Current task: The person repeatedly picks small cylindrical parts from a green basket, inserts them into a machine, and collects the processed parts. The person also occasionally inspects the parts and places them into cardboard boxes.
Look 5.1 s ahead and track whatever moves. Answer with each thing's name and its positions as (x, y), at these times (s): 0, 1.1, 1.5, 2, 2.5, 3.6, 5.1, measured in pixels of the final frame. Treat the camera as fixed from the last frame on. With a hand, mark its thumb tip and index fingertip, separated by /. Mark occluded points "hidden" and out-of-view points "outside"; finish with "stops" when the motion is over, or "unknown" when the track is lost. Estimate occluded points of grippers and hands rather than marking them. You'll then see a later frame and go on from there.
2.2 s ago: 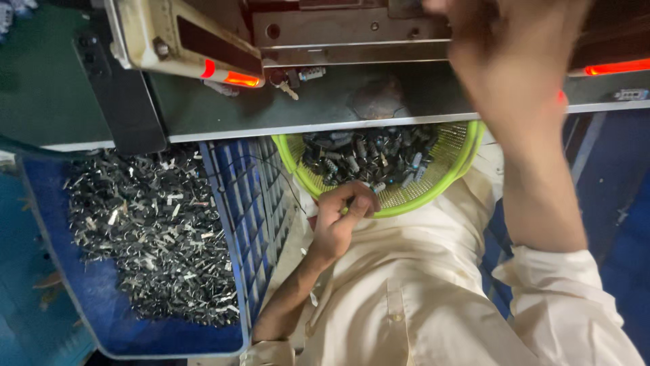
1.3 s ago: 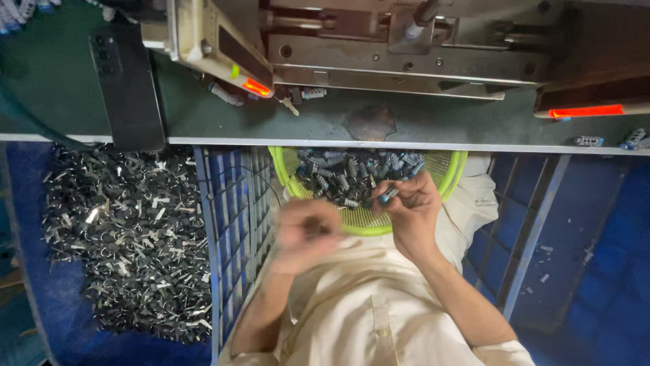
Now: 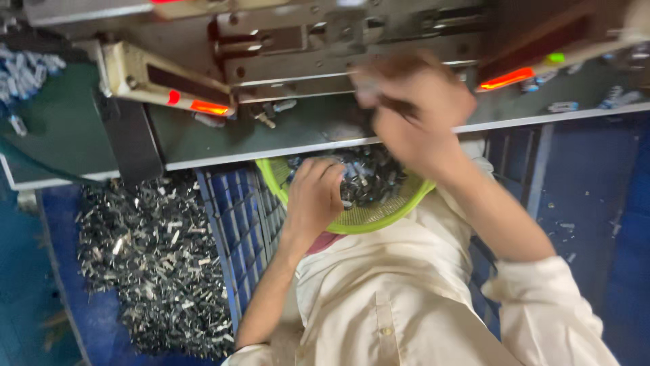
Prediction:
pink cloth: (323, 242) (323, 242) (323, 242) hidden hidden (338, 233) (383, 231)
grey lock cylinder with blue cap: hidden (337, 189) (365, 174) (340, 19) (355, 17) hidden hidden
left hand: (338, 183)/(343, 166) (337, 179)/(336, 170) (316, 187)/(313, 183) (365, 206)/(360, 198) (367, 200)/(360, 195) (353, 232)/(345, 220) (403, 216)/(405, 195)
right hand: (379, 106)/(382, 88) (357, 191)/(357, 187) (366, 177)/(377, 168) (364, 18)/(354, 1) (483, 180)/(489, 178) (422, 202)/(423, 170) (397, 198)/(394, 188)

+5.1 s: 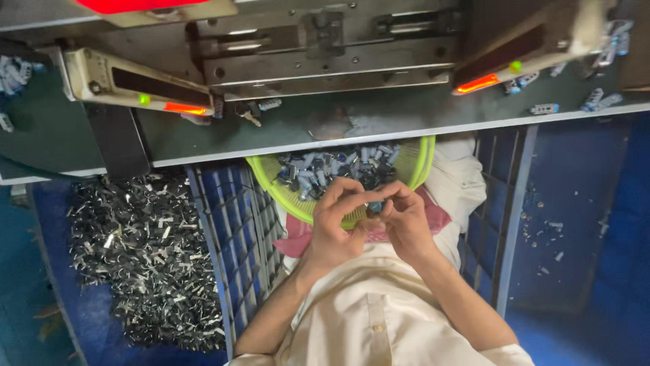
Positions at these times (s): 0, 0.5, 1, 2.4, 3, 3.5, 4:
grey lock cylinder with blue cap: (374, 206) (373, 215) (374, 222) (379, 238) (453, 196) outside hidden
left hand: (379, 214)/(379, 194) (374, 218)/(376, 199) (368, 222)/(369, 209) (360, 233)/(375, 221) (370, 181)/(379, 163) (358, 189)/(368, 179) (361, 204)/(357, 194)
right hand: (374, 197)/(372, 187) (377, 203)/(374, 192) (373, 219)/(365, 202) (377, 233)/(367, 233) (435, 191)/(444, 179) outside (386, 207)/(379, 193)

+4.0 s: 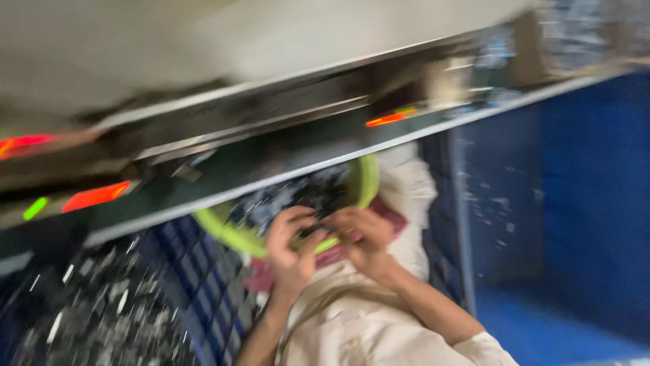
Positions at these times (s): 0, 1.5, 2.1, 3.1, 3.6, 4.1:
grey lock cylinder with blue cap: (323, 226) (321, 176) (241, 94) hidden hidden hidden
grey lock cylinder with blue cap: hidden hidden hidden (301, 229) (303, 174) (227, 88)
black-headed key: hidden hidden (250, 261) (274, 246) outside hidden
left hand: (319, 234)/(312, 225) (262, 241)/(263, 237) (239, 265)/(239, 267) (292, 240)/(284, 231) (116, 320)/(135, 305) (218, 227)/(233, 207)
right hand: (343, 229)/(333, 219) (318, 173)/(322, 165) (292, 122)/(270, 126) (306, 221)/(313, 212) (304, 169)/(321, 152) (257, 105)/(226, 74)

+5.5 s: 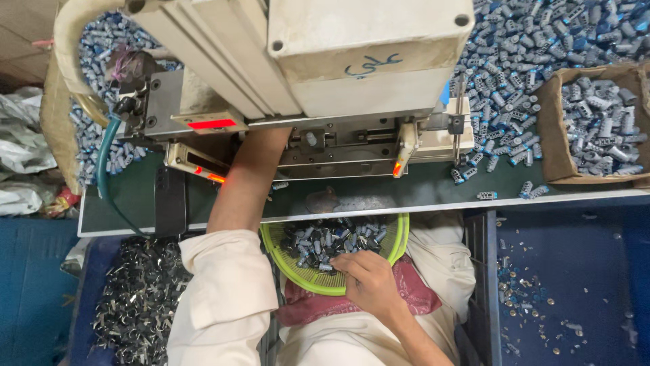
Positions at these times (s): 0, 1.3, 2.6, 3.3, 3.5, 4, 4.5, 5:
grey lock cylinder with blue cap: hidden (340, 267) (353, 266) (377, 267) (380, 261) (326, 140) (321, 148) hidden
left hand: (308, 38)/(303, 31) (318, 250)/(319, 245) (330, 271)/(331, 263) (316, 276)/(314, 270) (213, 304)/(222, 295) (333, 257)/(335, 247) (328, 260)/(326, 252) (327, 266)/(326, 259)
right hand: (342, 265)/(331, 260) (327, 266)/(334, 248) (357, 272)/(356, 255) (369, 261)/(375, 249) (366, 261)/(377, 242) (331, 138)/(319, 133) (340, 246)/(338, 234) (350, 270)/(351, 257)

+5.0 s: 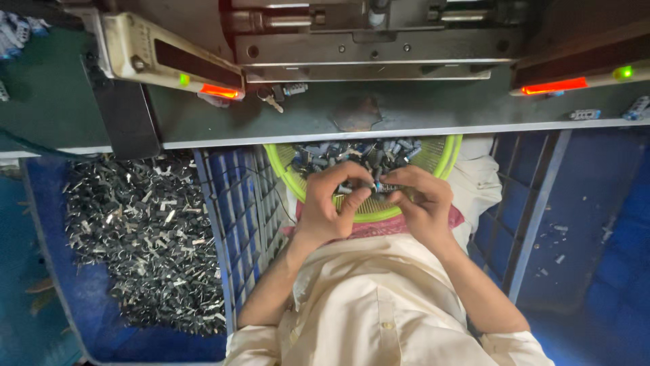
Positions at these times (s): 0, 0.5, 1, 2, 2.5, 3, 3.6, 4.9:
grey lock cylinder with blue cap: (386, 187) (381, 187) (378, 5) hidden hidden hidden hidden hidden
grey lock cylinder with blue cap: (345, 189) (361, 204) (333, 201) (368, 194) (390, 171) (395, 10) (379, 12) hidden
black-headed key: hidden hidden (307, 197) (339, 198) hidden hidden hidden hidden
left hand: (366, 192)/(364, 184) (348, 228)/(354, 215) (317, 203)/(319, 192) (352, 203)/(346, 194) (270, 255)/(279, 240) (351, 161)/(350, 146) (359, 180)/(366, 168) (320, 187)/(319, 181)
right hand: (386, 192)/(388, 178) (380, 179)/(389, 173) (409, 16)/(405, 0) (376, 191)/(384, 185) (391, 161)/(399, 159) (410, 14)/(402, 10) (426, 182)/(423, 179) (422, 40)/(450, 31)

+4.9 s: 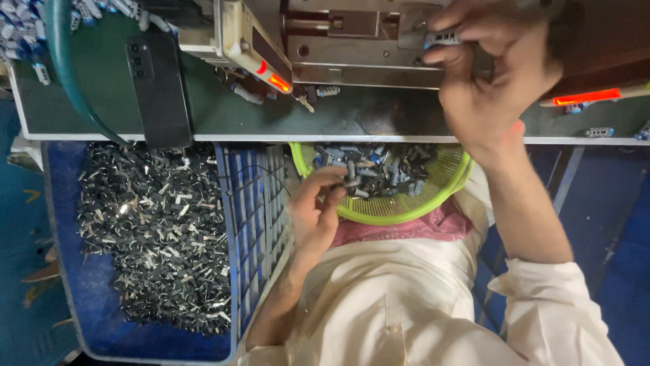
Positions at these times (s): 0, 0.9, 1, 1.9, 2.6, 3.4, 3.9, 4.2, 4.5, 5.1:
grey lock cylinder with blue cap: (351, 183) (389, 193) (387, 190) (418, 15) (400, 38) hidden hidden hidden hidden hidden
grey lock cylinder with blue cap: hidden hidden hidden hidden (362, 193) (399, 203) (401, 200) (424, 190) (442, 182) hidden
black-headed key: (337, 187) (365, 198) (358, 196) hidden hidden hidden hidden hidden hidden hidden
black-headed key: hidden hidden hidden hidden (351, 197) (384, 201) (374, 200) hidden hidden hidden
left hand: (343, 185)/(341, 179) (368, 198)/(366, 188) (362, 204)/(370, 192) (367, 175)/(352, 166) (363, 199)/(352, 187) (392, 219)/(387, 195) (393, 203)/(385, 200) (334, 251)/(340, 238) (364, 197)/(366, 189) (356, 164)/(359, 148)
right hand: (456, 50)/(485, 42) (391, 192)/(394, 178) (387, 197)/(399, 182) (447, 14)/(438, 13) (369, 212)/(378, 187) (416, 201)/(425, 203) (403, 204)/(418, 198) (414, 197)/(433, 176) (436, 180)/(461, 173) (430, 36)/(421, 28)

